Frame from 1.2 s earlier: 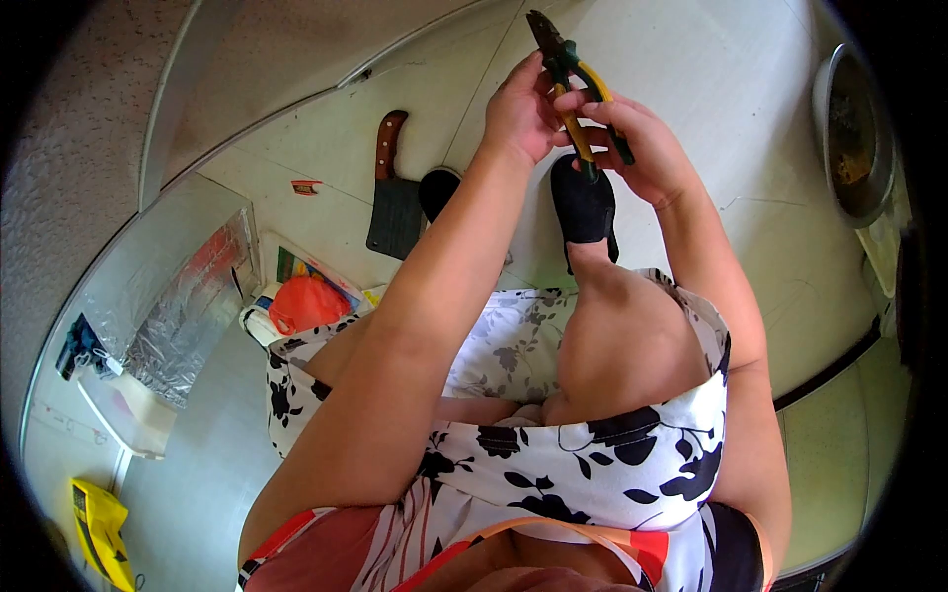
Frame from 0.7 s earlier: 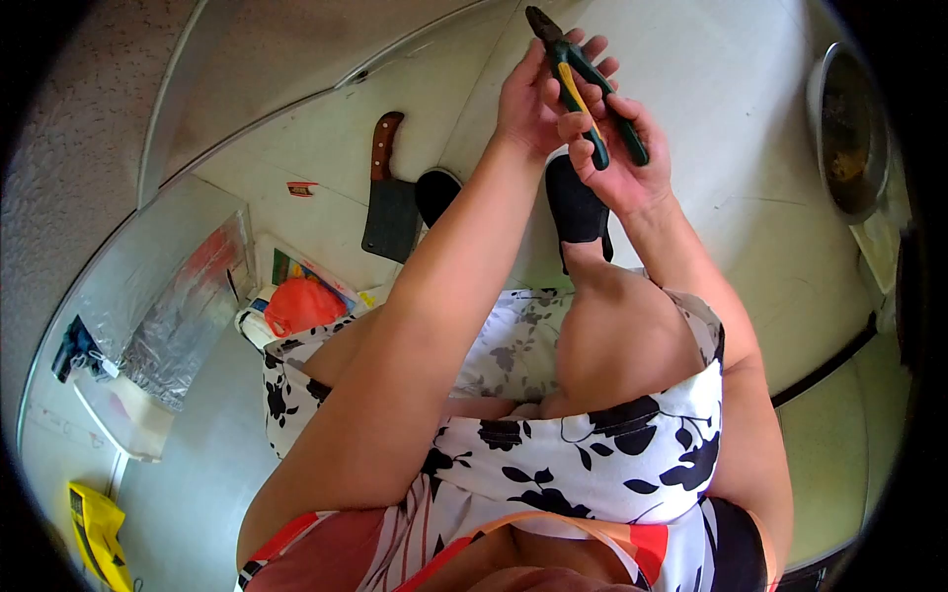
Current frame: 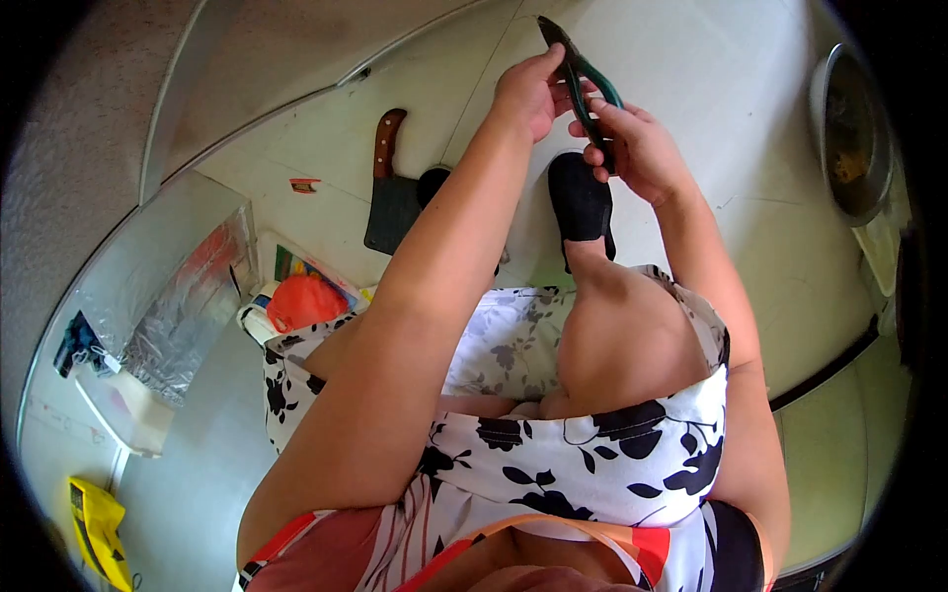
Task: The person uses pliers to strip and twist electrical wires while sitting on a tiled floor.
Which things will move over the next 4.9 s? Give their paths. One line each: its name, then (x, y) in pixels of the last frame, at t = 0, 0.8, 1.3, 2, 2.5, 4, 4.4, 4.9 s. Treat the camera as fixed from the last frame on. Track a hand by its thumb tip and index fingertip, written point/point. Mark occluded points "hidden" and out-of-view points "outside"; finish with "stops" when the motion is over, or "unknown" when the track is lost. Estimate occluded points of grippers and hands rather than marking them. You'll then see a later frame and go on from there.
green and yellow pliers: (581, 83) (589, 82) (584, 74) (564, 84) (568, 86) (572, 63) stops
left hand: (554, 46)/(569, 59) (513, 18)/(519, 15) (514, 20)/(522, 18) (516, 21)/(530, 22) (537, 23)/(558, 32) (535, 25)/(529, 9) (542, 34)/(527, 10) (539, 33)/(526, 11)
right hand: (594, 102)/(578, 108) (604, 144)/(602, 97) (604, 129)/(597, 81) (585, 113)/(565, 95) (588, 109)/(553, 106) (590, 111)/(593, 81) (586, 114)/(590, 88) (583, 111)/(589, 87)

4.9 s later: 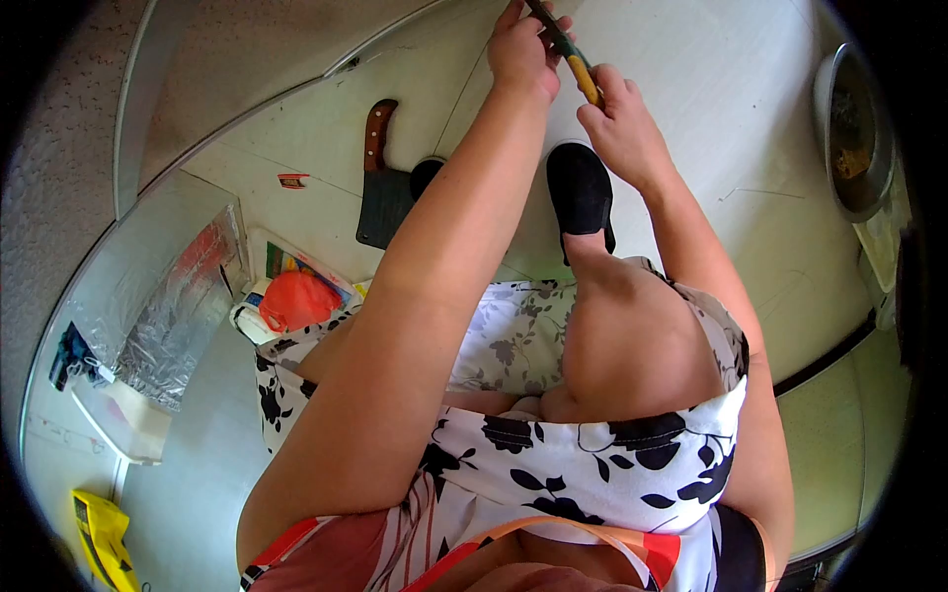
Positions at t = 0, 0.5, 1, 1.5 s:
green and yellow pliers: (569, 50) (566, 51) (578, 75) (568, 62)
left hand: (538, 20)/outside (532, 15)/outside (554, 10)/(581, 23) (563, 15)/(567, 33)
right hand: (586, 102)/(591, 77) (578, 99)/(580, 83) (600, 94)/(589, 88) (558, 110)/(579, 98)

